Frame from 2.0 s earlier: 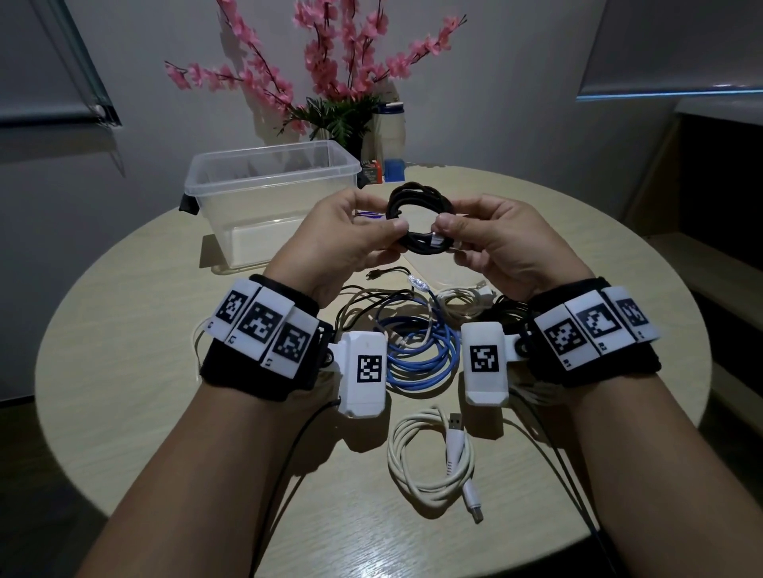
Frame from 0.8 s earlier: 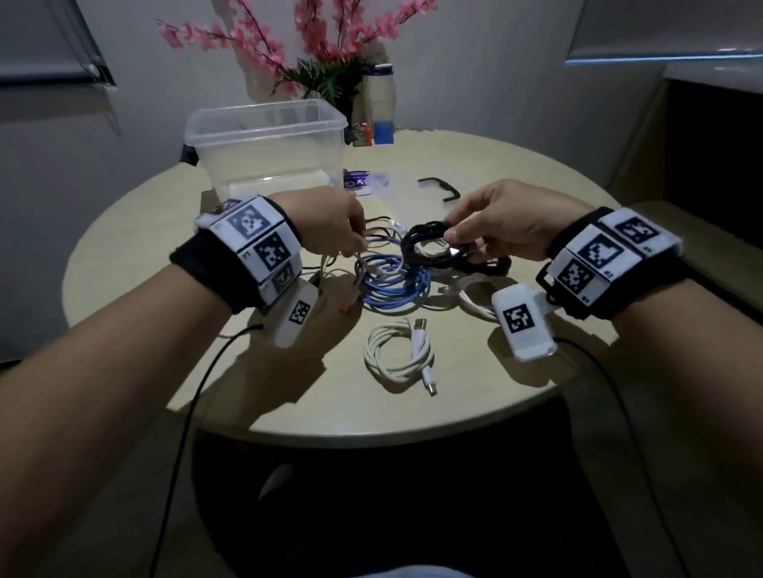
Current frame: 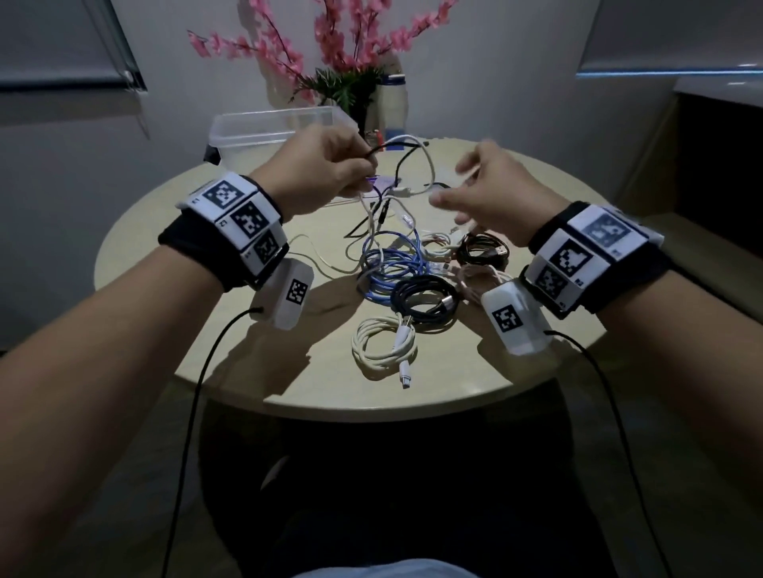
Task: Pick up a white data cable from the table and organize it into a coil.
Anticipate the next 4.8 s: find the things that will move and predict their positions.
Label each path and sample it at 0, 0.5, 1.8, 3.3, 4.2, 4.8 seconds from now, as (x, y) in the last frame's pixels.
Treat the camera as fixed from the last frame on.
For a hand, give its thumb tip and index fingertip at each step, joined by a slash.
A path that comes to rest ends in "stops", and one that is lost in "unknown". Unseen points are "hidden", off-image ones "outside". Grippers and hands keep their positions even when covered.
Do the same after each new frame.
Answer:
white data cable: (379, 191) (360, 183) (349, 153) (380, 137) (351, 128) (400, 144)
thin black data cable: (381, 197) (379, 188) (335, 242) stops
left hand: (369, 165)/(376, 169) (355, 171)/(355, 169) (313, 119)/(302, 135) (336, 154)/(342, 167) (328, 97)/(329, 105) (360, 224)/(360, 222)
right hand: (426, 196)/(449, 172) (420, 180)/(406, 173) (366, 151)/(362, 177) (395, 91)/(391, 116) (360, 136)/(366, 174) (421, 87)/(405, 96)

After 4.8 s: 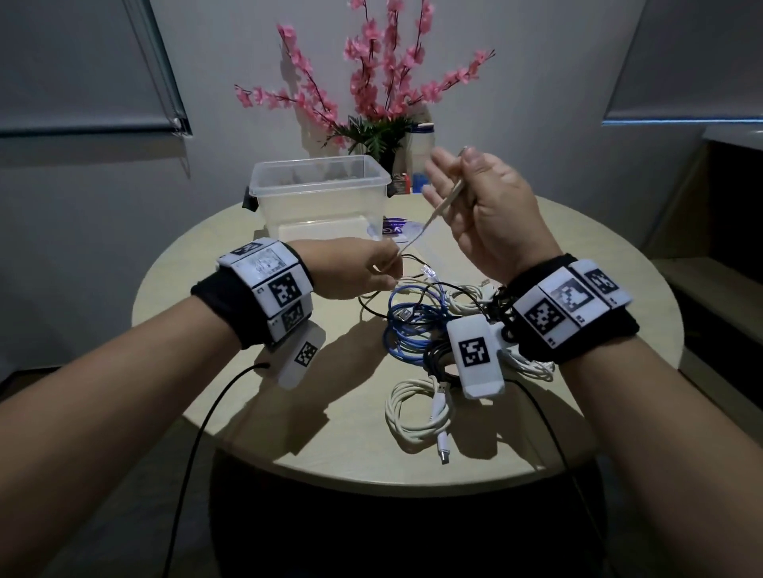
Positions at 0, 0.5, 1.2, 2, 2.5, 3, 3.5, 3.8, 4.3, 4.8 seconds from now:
white data cable: (439, 209) (415, 212) (446, 204) (417, 244) (428, 241) (423, 245) (423, 259) (420, 250) (421, 249) (431, 237)
left hand: (395, 281)/(394, 278) (405, 197)/(410, 199) (402, 268)/(402, 273) (373, 272)/(373, 258) (418, 218)/(424, 235) (428, 206)/(423, 228) (397, 206)/(396, 213) (413, 226)/(409, 240) (425, 222)/(423, 228) (432, 250)/(437, 243)
right hand: (463, 157)/(448, 166) (423, 203)/(422, 234) (467, 153)/(450, 166) (413, 240)/(432, 261) (435, 207)/(436, 234) (426, 223)/(420, 239) (428, 240)/(422, 255) (425, 230)/(415, 245) (427, 226)/(414, 222) (440, 222)/(420, 205)

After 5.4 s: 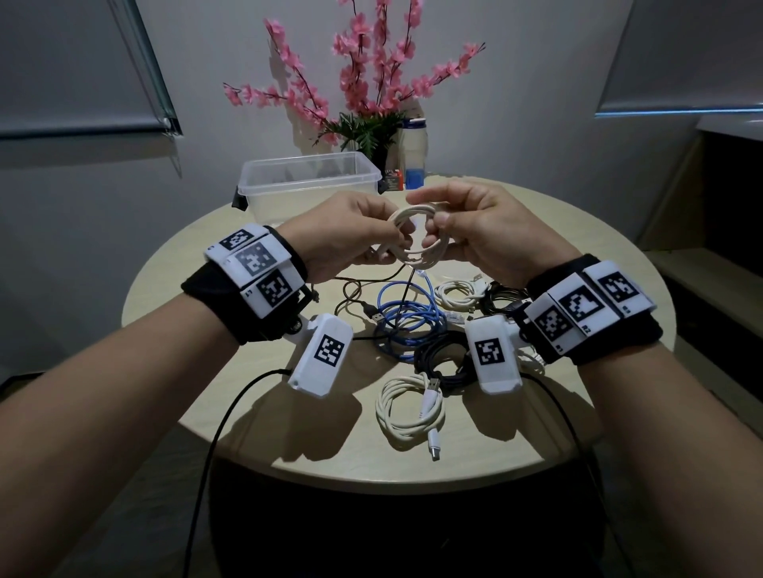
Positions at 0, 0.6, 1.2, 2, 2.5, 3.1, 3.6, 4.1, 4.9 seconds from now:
white data cable: (418, 236) (410, 243) (395, 253) (418, 231) (416, 226) (415, 239) (404, 232) (399, 225) (407, 251)
left hand: (401, 247)/(412, 236) (394, 234)/(408, 230) (406, 221)/(404, 246) (408, 193)/(423, 218) (403, 188)/(415, 211) (415, 192)/(421, 220) (403, 187)/(415, 213) (390, 183)/(415, 209) (419, 207)/(421, 231)
right hand: (432, 224)/(407, 205) (417, 233)/(407, 224) (435, 228)/(440, 239) (421, 233)/(441, 213) (423, 205)/(432, 205) (411, 213)/(422, 208) (420, 261)/(406, 206) (419, 211)/(416, 206) (411, 224)/(407, 233)

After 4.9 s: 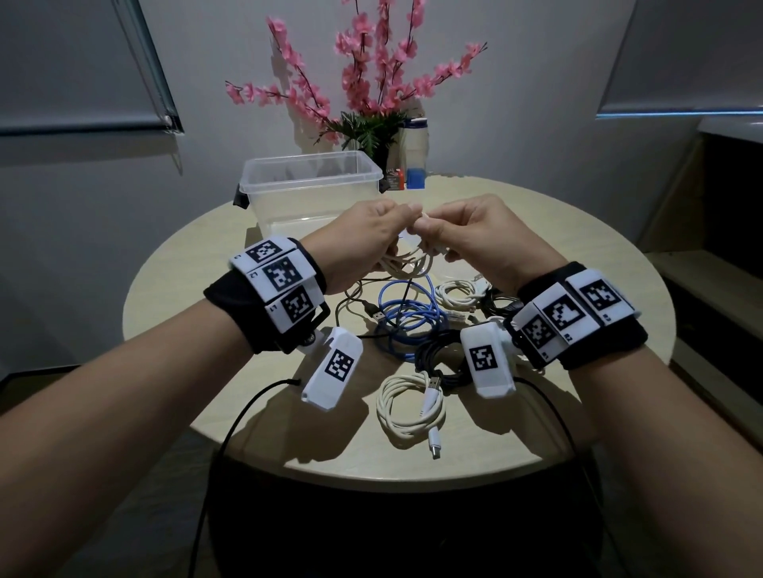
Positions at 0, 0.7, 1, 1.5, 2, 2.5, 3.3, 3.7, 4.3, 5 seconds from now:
white data cable: (409, 250) (419, 232) (415, 233) (422, 244) (427, 238) (417, 238) (425, 241) (427, 239) stops
left hand: (421, 206)/(422, 230) (406, 217)/(418, 231) (402, 206)/(420, 226) (418, 229)/(416, 246) (432, 244)/(426, 233) (407, 244)/(417, 232) (416, 263)/(401, 242) (411, 248)/(402, 229) (422, 241)/(422, 232) (414, 234)/(411, 229)
right hand: (413, 223)/(409, 232) (429, 213)/(421, 217) (423, 224)/(406, 202) (423, 220)/(405, 217) (428, 213)/(418, 222) (426, 215)/(419, 227) (434, 212)/(429, 225) (432, 211)/(427, 221) (428, 207)/(417, 214) (412, 233)/(409, 232)

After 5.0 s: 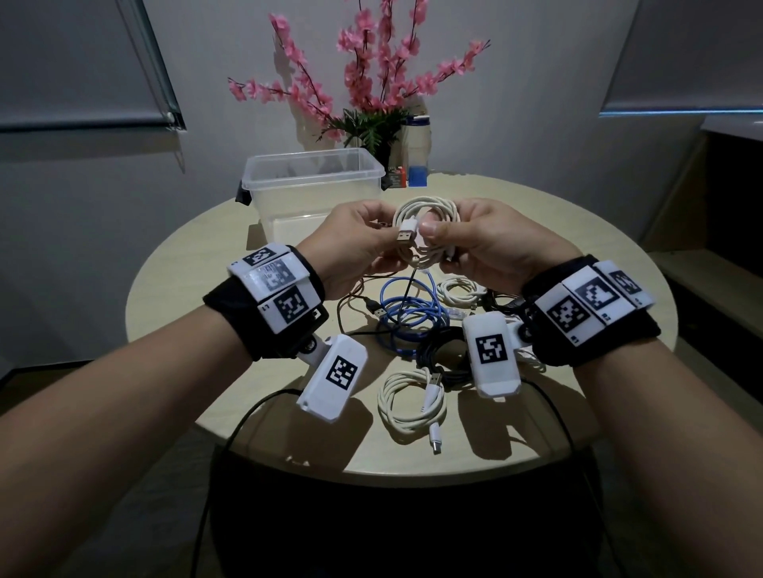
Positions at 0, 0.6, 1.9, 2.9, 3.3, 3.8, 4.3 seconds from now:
white data cable: (426, 231) (434, 235) (442, 248) (447, 238) (444, 237) (448, 231) (453, 246)
left hand: (416, 230)/(413, 226) (420, 249)/(420, 233) (427, 251)/(420, 238) (431, 228)/(415, 231) (421, 242)/(425, 230) (429, 228)/(436, 220) (421, 260)/(418, 246)
right hand: (414, 230)/(412, 229) (425, 226)/(419, 230) (425, 246)/(420, 242) (441, 208)/(436, 227) (435, 197)/(429, 220) (446, 184)/(442, 211) (439, 212)/(452, 228)

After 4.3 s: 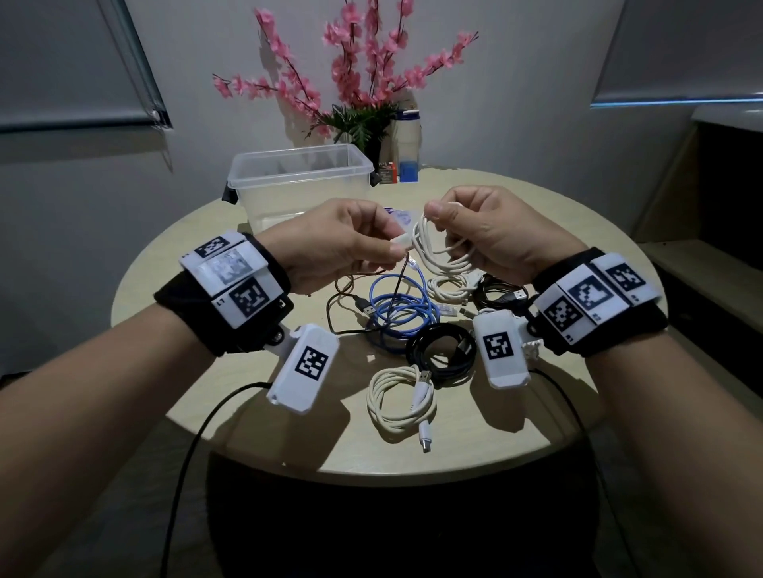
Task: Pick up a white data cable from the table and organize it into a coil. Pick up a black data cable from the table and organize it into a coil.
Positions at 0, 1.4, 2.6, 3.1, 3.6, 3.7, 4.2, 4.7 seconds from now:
white data cable: (439, 242) (411, 259) (339, 355) stops
thin black data cable: (355, 300) (355, 300) (284, 219) (327, 194) (328, 206) (321, 188) (329, 181) (317, 192)
left hand: (407, 256)/(403, 242) (405, 246)/(402, 247) (267, 170)/(292, 181) (258, 151)/(270, 178) (238, 136)/(268, 162) (213, 112)/(248, 136) (300, 232)/(297, 250) (309, 180)/(319, 200)
right hand: (424, 207)/(438, 224) (421, 251)/(416, 247) (355, 309)/(347, 308) (363, 201)/(389, 210) (356, 225)/(359, 226) (366, 228)/(369, 244) (373, 202)/(370, 218) (363, 200)/(365, 217)

